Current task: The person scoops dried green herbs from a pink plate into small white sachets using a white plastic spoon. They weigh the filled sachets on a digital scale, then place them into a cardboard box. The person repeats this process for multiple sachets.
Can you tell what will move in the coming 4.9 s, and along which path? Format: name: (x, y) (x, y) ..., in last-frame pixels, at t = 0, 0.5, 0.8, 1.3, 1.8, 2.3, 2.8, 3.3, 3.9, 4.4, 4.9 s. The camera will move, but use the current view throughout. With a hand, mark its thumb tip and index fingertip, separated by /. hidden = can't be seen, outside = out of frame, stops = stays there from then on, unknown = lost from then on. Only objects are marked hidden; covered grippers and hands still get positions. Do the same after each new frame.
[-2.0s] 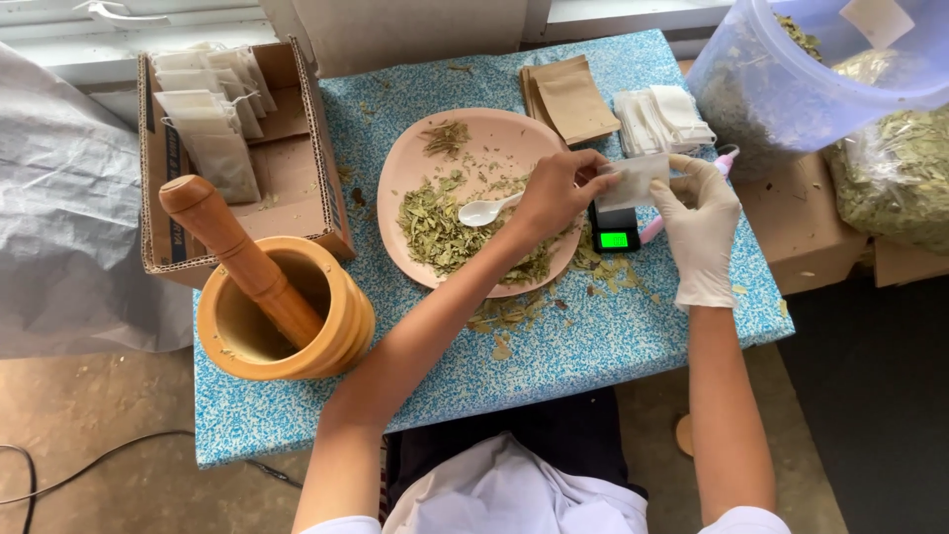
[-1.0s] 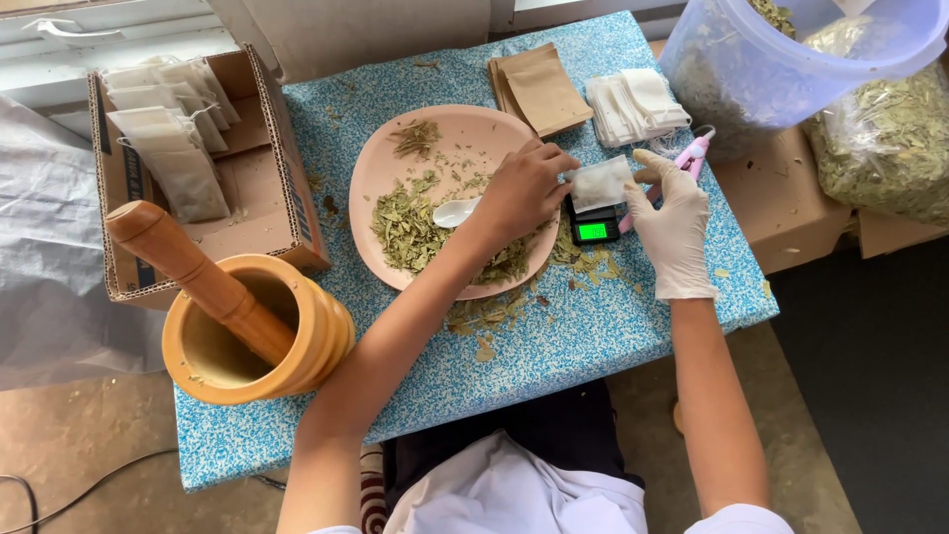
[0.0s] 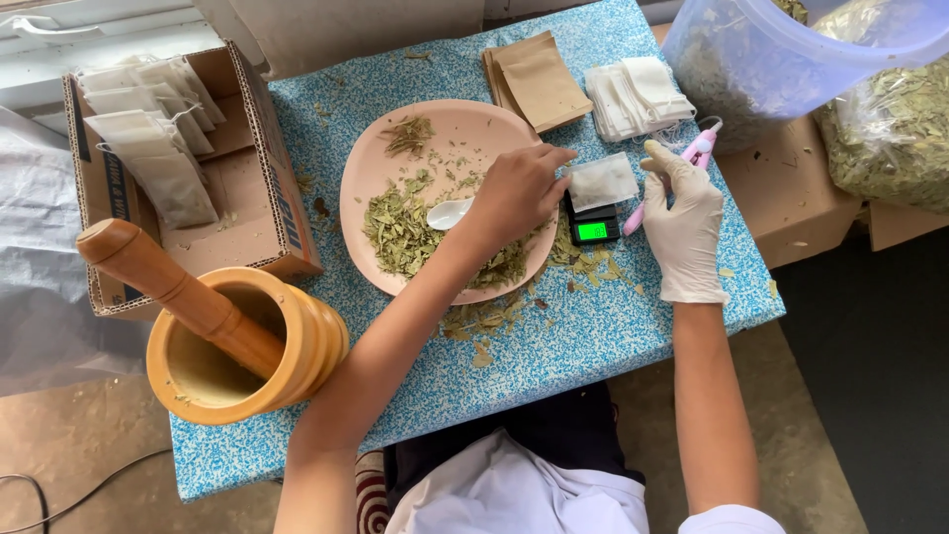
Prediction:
white herb-filled sachet: (602, 181) (599, 183) (604, 183) (579, 101) (497, 96) (341, 86) (170, 169) (172, 178) (167, 175) (174, 168) (166, 165)
left hand: (569, 178)/(574, 158) (570, 178)/(575, 155) (580, 179)/(598, 132) (564, 95)/(559, 108) (516, 57)/(517, 33) (332, 82)/(335, 77) (159, 156)/(141, 161) (225, 222)/(214, 222) (229, 220)/(214, 229) (243, 223)/(215, 222) (234, 221)/(208, 217)
right hand: (655, 174)/(645, 147) (625, 175)/(640, 181) (627, 170)/(634, 162) (594, 105)/(591, 98) (507, 79)/(513, 73) (346, 90)/(352, 87) (185, 153)/(178, 147) (192, 167)/(181, 161) (150, 115)/(181, 124) (213, 142)/(216, 139) (220, 127)/(195, 111)

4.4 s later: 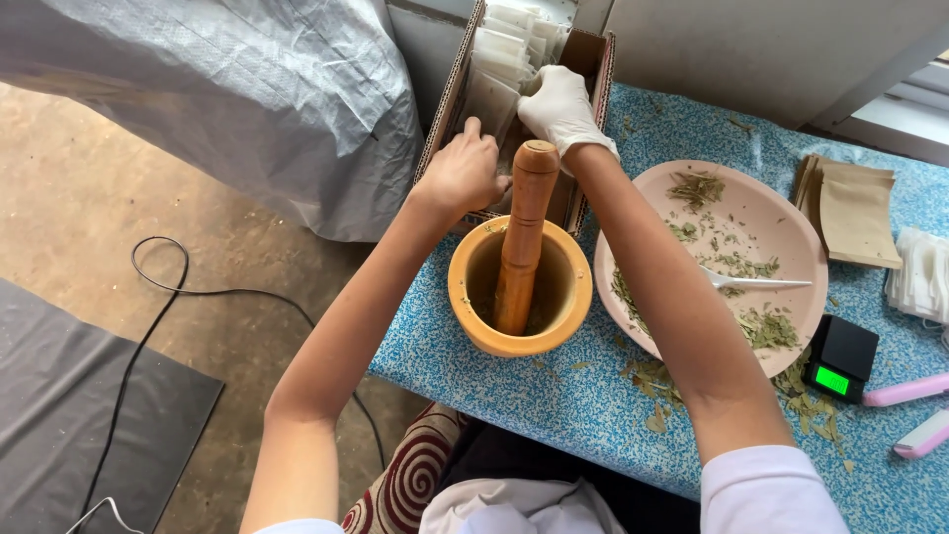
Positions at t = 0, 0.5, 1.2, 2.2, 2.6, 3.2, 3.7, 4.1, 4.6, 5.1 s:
white herb-filled sachet: (489, 107) (491, 102) (489, 99) (493, 92) (515, 119) stops
white sachet: hidden hidden hidden hidden hidden hidden hidden outside outside (802, 261)
left hand: (509, 178)/(487, 165) (506, 174)/(487, 158) (510, 169)/(487, 156) (510, 155)/(488, 145) (518, 104)/(503, 107) (804, 429)/(693, 423) (947, 408)/(903, 395) (937, 302)/outside outside (804, 252)/(783, 258)
right hand: (526, 102)/(526, 100) (545, 95)/(535, 71) (535, 103)/(505, 79) (535, 101)/(509, 78) (550, 70)/(542, 51) (766, 271)/(762, 268) outside outside outside (843, 244)/(863, 207)

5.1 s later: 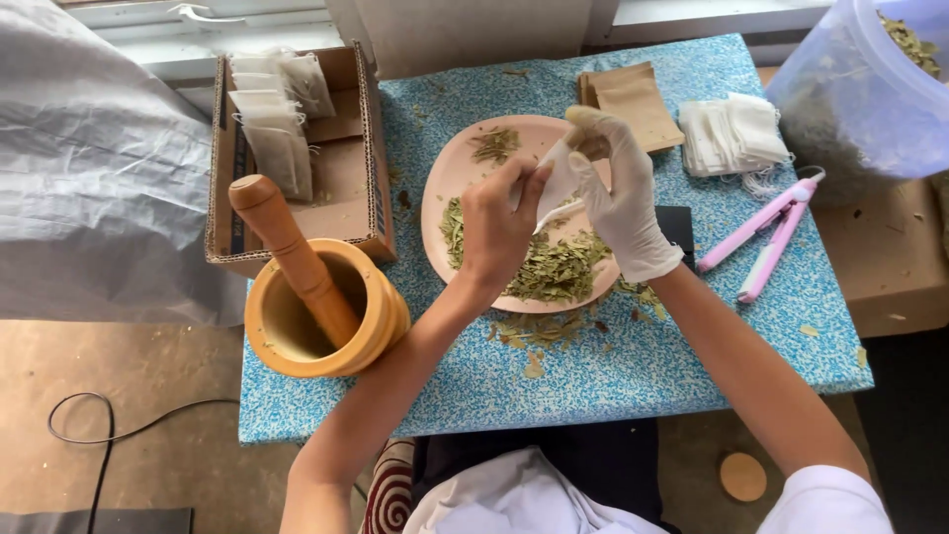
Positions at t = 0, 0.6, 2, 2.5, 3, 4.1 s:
white sachet: (558, 178) (528, 186) (535, 182) (489, 168) (459, 162) (464, 165)
white plastic spoon: (559, 212) (559, 212) (559, 212) (546, 213) (537, 171) (607, 180)
left hand: (553, 169)/(546, 181) (541, 183)/(529, 181) (537, 191)/(528, 164) (510, 172)/(482, 149) (481, 160)/(450, 141) (485, 162)/(454, 145)
right hand: (579, 149)/(574, 112) (548, 184)/(542, 175) (553, 178)/(552, 171) (584, 206)/(574, 193) (559, 181)/(559, 170) (638, 142)/(618, 153)

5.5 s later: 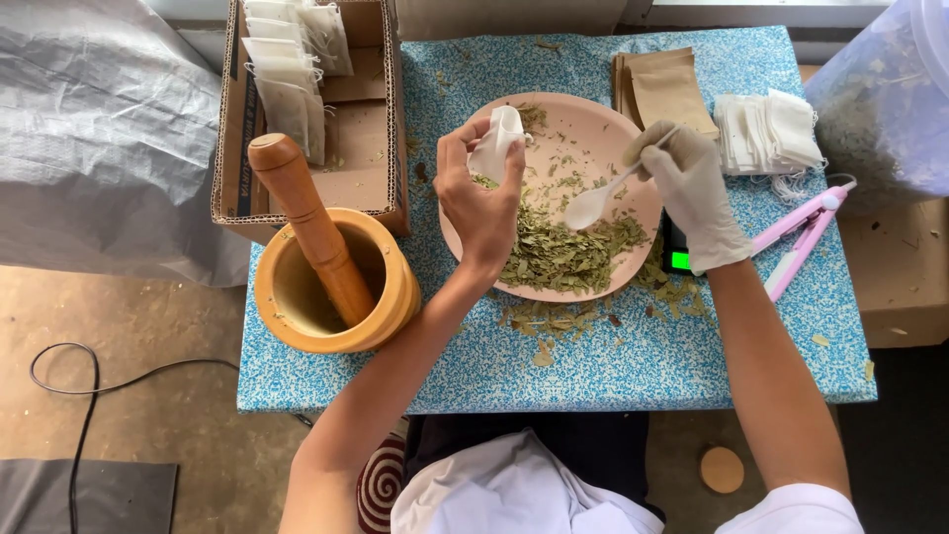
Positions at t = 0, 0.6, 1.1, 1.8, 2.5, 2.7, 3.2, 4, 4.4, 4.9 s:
white sachet: (497, 142) (498, 144) (507, 143) (550, 171) (563, 176) (566, 176) (539, 159) (508, 140) (508, 140) (525, 154)
white plastic spoon: (612, 187) (579, 165) (582, 178) (652, 134) (623, 164) (608, 173) (654, 135) (642, 155) (579, 190) (616, 160)
left hand: (518, 144)/(489, 124) (519, 145)/(490, 123) (530, 150)/(501, 126) (566, 181)/(550, 152) (568, 189)/(565, 156) (569, 190)/(566, 157) (556, 166)/(533, 138) (533, 147)/(497, 123) (535, 148)/(500, 123) (549, 165)/(521, 138)
right hand: (644, 153)/(622, 155) (611, 161)/(595, 154) (621, 152)/(607, 155) (703, 119)/(689, 122) (646, 153)/(638, 151) (622, 168)/(619, 161) (708, 121)/(702, 120) (673, 126)/(663, 123) (601, 163)/(592, 156) (649, 127)/(639, 130)

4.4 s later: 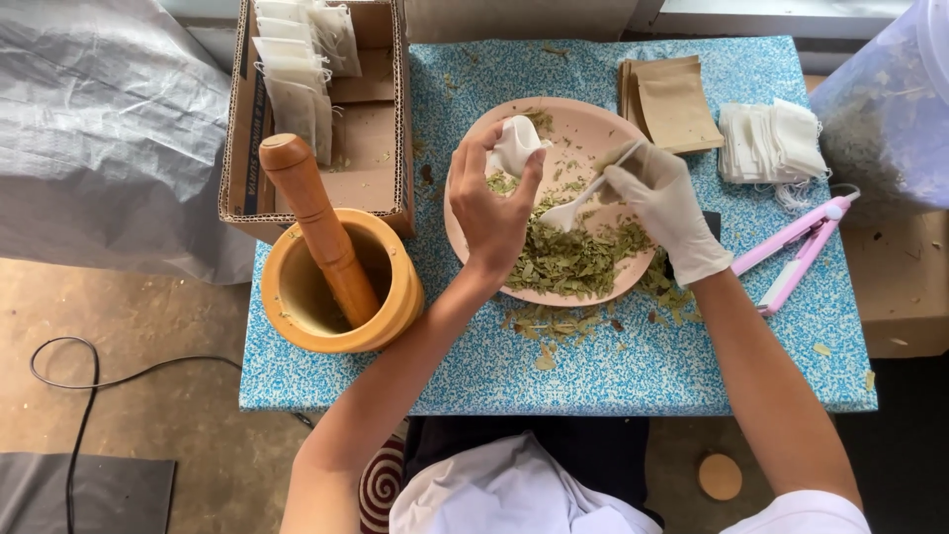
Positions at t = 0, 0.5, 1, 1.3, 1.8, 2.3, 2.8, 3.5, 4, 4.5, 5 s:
white sachet: (515, 145) (530, 159) (554, 177) (557, 182) (570, 187) (567, 185) (560, 182) (514, 146) stops
white plastic spoon: (584, 196) (621, 166) (671, 135) (654, 146) (618, 168) (640, 154) (643, 149) (575, 187) (569, 192) (591, 167) (571, 189)
left hand: (541, 154)/(506, 128) (555, 170)/(527, 143) (573, 187)/(548, 153) (577, 194)/(560, 162) (573, 204)/(570, 167) (574, 200)/(571, 166) (567, 191)/(560, 158) (537, 147)/(518, 122) (545, 155)/(518, 124) stops
right hand: (606, 169)/(597, 163) (655, 135)/(644, 137) (714, 116)/(706, 119) (689, 127)/(682, 129) (642, 153)/(636, 148) (671, 139)/(661, 132) (679, 132)/(668, 126) (600, 166)/(593, 154) (597, 173)/(588, 163) (623, 150)/(613, 141) (590, 172)/(582, 165)

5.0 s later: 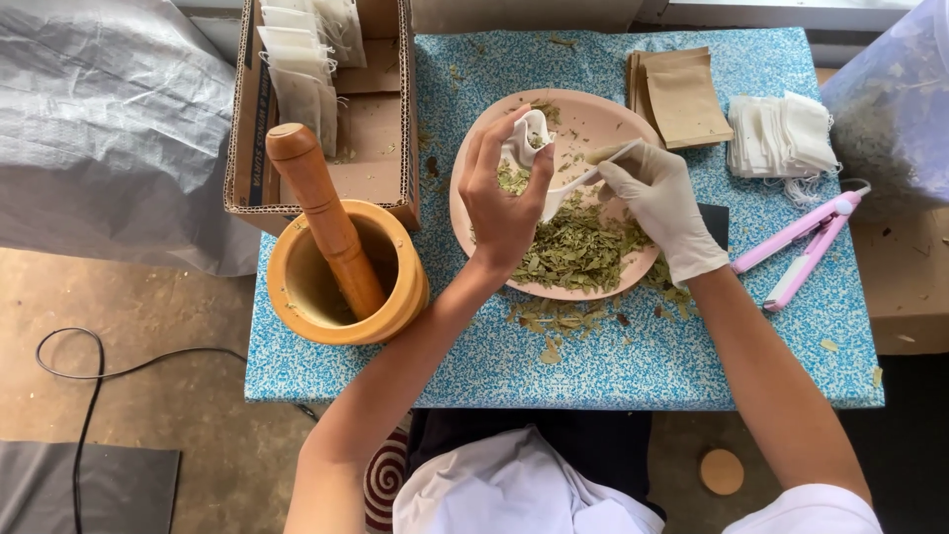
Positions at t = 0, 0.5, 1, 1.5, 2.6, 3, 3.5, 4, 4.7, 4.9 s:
white sachet: (526, 139) (512, 134) (518, 143) (527, 149) (561, 174) (563, 179) (574, 194) (583, 195) (602, 164) (600, 166)
white plastic spoon: (578, 181) (584, 168) (637, 169) (610, 169) (672, 130) (650, 149) (642, 155) (635, 165) (685, 137) (682, 139)
left hand: (548, 148)/(524, 114) (534, 139)/(509, 107) (539, 144)/(519, 114) (546, 151)/(530, 119) (585, 181)/(566, 150) (580, 190)/(570, 159) (568, 167)/(573, 172) (576, 168)/(582, 171) (604, 203)/(592, 178) (599, 198)/(595, 183)
right hand: (598, 164)/(590, 157) (605, 159)/(598, 152) (664, 142)/(648, 139) (640, 141)/(626, 141) (722, 111)/(703, 112) (685, 130)/(675, 132) (673, 137)/(658, 136) (660, 148)/(639, 149) (724, 119)/(710, 117) (720, 123)/(704, 123)

